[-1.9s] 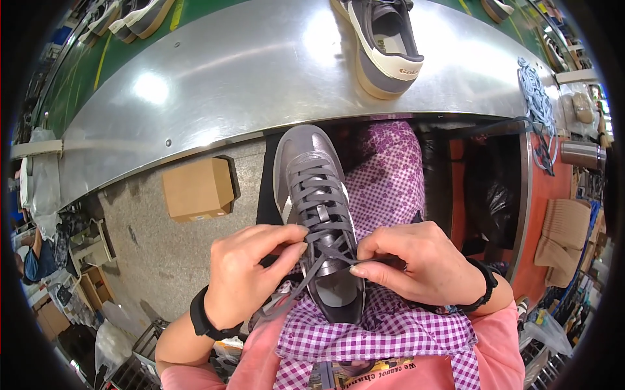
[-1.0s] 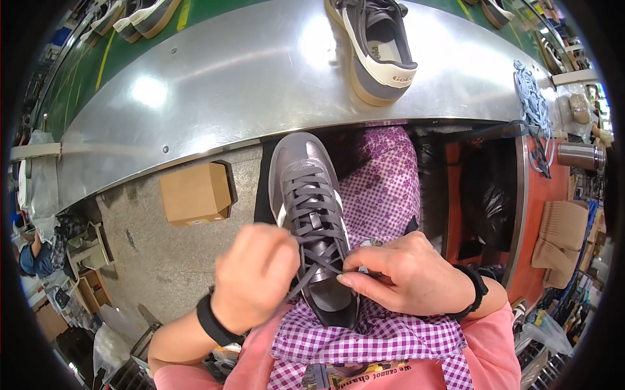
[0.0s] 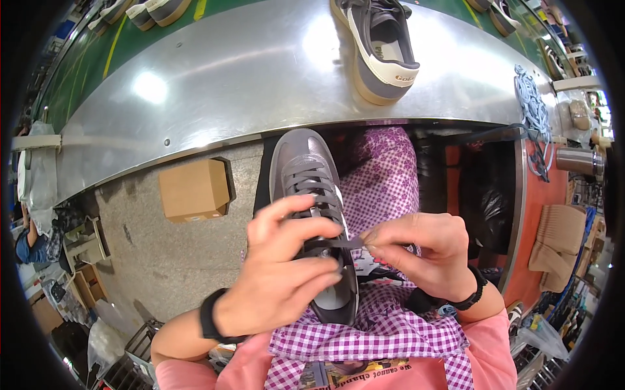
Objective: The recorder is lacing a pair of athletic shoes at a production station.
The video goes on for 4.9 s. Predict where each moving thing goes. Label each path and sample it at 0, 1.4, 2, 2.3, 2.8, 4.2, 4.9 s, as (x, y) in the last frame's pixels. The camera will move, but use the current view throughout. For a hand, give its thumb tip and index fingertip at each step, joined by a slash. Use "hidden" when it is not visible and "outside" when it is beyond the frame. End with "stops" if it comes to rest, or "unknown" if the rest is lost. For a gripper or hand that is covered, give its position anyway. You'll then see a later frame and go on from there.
grey sneaker with white stripes: (312, 219) (308, 212) (311, 216) (321, 215) (306, 216) (255, 47) (255, 47)
grey sneaker with white stripes: (377, 45) (377, 45) (377, 45) (377, 45) (377, 45) (357, 33) (357, 31)
pair of grey sneakers: (159, 11) (159, 11) (159, 11) (159, 11) (159, 11) (159, 11) outside
left hand: (321, 284)/(318, 270) (375, 351)/(395, 323) (354, 289)/(357, 259) (312, 241)/(291, 249) (310, 273)/(295, 275) (187, 24)/outside (186, 22)/(172, 14)
right hand: (375, 251)/(369, 236) (457, 248)/(443, 251) (381, 322)/(381, 317) (374, 264)/(377, 259) (354, 250)/(354, 213) (380, 49)/(380, 16) (383, 50)/(382, 14)

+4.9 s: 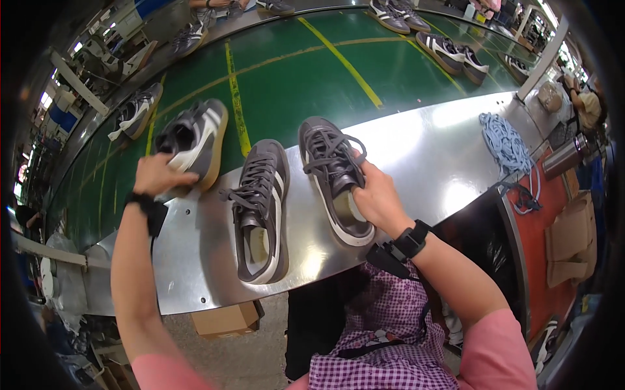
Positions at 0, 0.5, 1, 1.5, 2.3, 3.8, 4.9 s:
grey sneaker with white stripes: (336, 180) (337, 188) (343, 331) (342, 346) (338, 353) stops
pair of grey sneakers: (190, 144) (169, 234) stops
left hand: (193, 183)/(178, 169) (261, 311)/(253, 290) (346, 351)/(308, 312) (341, 368)/(313, 329) (314, 367)/(312, 353) (329, 359)/(323, 351) outside/(324, 389)
right hand: (361, 188)/(352, 149) (357, 190)/(354, 151) (373, 350)/(365, 307) (372, 365)/(362, 326) (373, 358)/(371, 348) (361, 355)/(365, 339) (372, 352)/(373, 355)

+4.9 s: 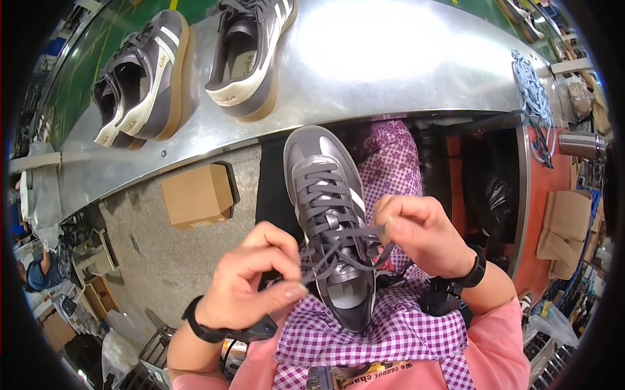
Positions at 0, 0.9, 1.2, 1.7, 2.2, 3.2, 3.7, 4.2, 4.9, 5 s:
grey sneaker with white stripes: (330, 226) (330, 227) (329, 227) (331, 231) (342, 237) (331, 231) (329, 226) (370, 252) (410, 263) (422, 278)
left hand: (310, 298)/(301, 286) (315, 308)/(311, 300) (307, 330)/(299, 319) (311, 292)/(302, 265) (80, 357)/(79, 347) (293, 258)/(292, 230) (400, 365)/(409, 342) (351, 351)/(360, 337) (336, 327)/(339, 306) (350, 329)/(363, 304)
right hand: (376, 235)/(374, 243) (448, 287)/(426, 283) (378, 292)/(386, 268) (400, 232)/(394, 258) (371, 253)/(373, 228) (379, 289)/(378, 278) (398, 247)/(401, 232) (349, 312)/(340, 318) outside/(413, 384) outside/(433, 378)

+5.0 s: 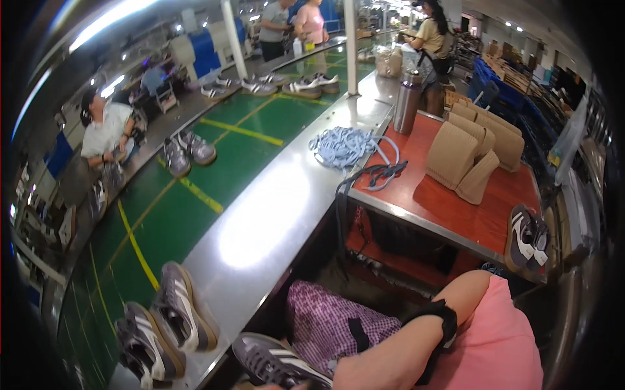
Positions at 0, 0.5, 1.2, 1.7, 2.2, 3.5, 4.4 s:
grey sneaker with white stripes: (288, 367) (248, 384) outside (269, 379) (274, 373) stops
left hand: outside (208, 366)/(219, 351) (186, 383)/(193, 369) outside outside/(257, 378) (274, 383)/(268, 364) outside/(252, 375)
right hand: outside (225, 344)/(216, 340) (280, 336)/(279, 335) (301, 366)/(297, 361) (278, 362)/(276, 356) (291, 358)/(293, 357) (287, 356)/(290, 347)

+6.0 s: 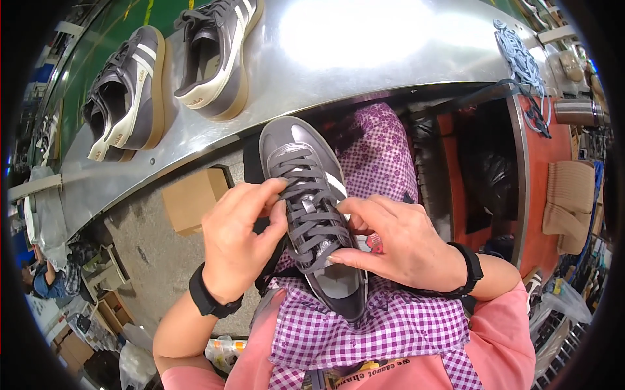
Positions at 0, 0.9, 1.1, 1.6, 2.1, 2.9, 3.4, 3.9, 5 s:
left hand: (276, 210)/(280, 181) (284, 223)/(281, 174) (273, 221)/(265, 168) (279, 210)/(272, 203) (270, 210)/(270, 201) (267, 189)/(263, 179) (266, 175)/(275, 161) (271, 176)/(274, 152) (257, 183)/(258, 165)
right hand: (340, 260)/(346, 208) (323, 178)/(327, 170) (317, 165)/(328, 155) (329, 202)/(329, 184) (331, 184)/(349, 171) (325, 163)/(333, 153) (339, 191)/(339, 177) (339, 183)/(326, 161) (302, 147)/(310, 132)

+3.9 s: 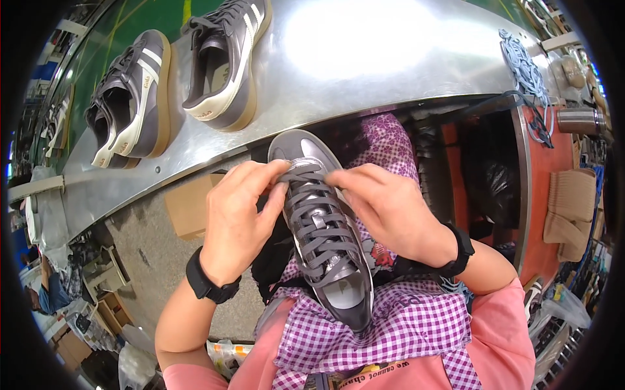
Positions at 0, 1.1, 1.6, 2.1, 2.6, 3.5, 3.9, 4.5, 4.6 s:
left hand: (280, 190)/(283, 167) (266, 196)/(267, 178) (285, 197)/(277, 189) (272, 178)/(271, 170) (275, 183)/(275, 170) (291, 205)/(281, 192) (299, 204)/(289, 197) (274, 211)/(266, 195) (267, 211)/(260, 195)
right hand: (348, 198)/(336, 176) (311, 161)/(319, 146) (324, 195)/(322, 185) (335, 188)/(325, 177) (343, 172)/(344, 166) (319, 187)/(312, 159) (328, 175)/(313, 147) (343, 193)/(335, 175) (329, 205)/(323, 190)

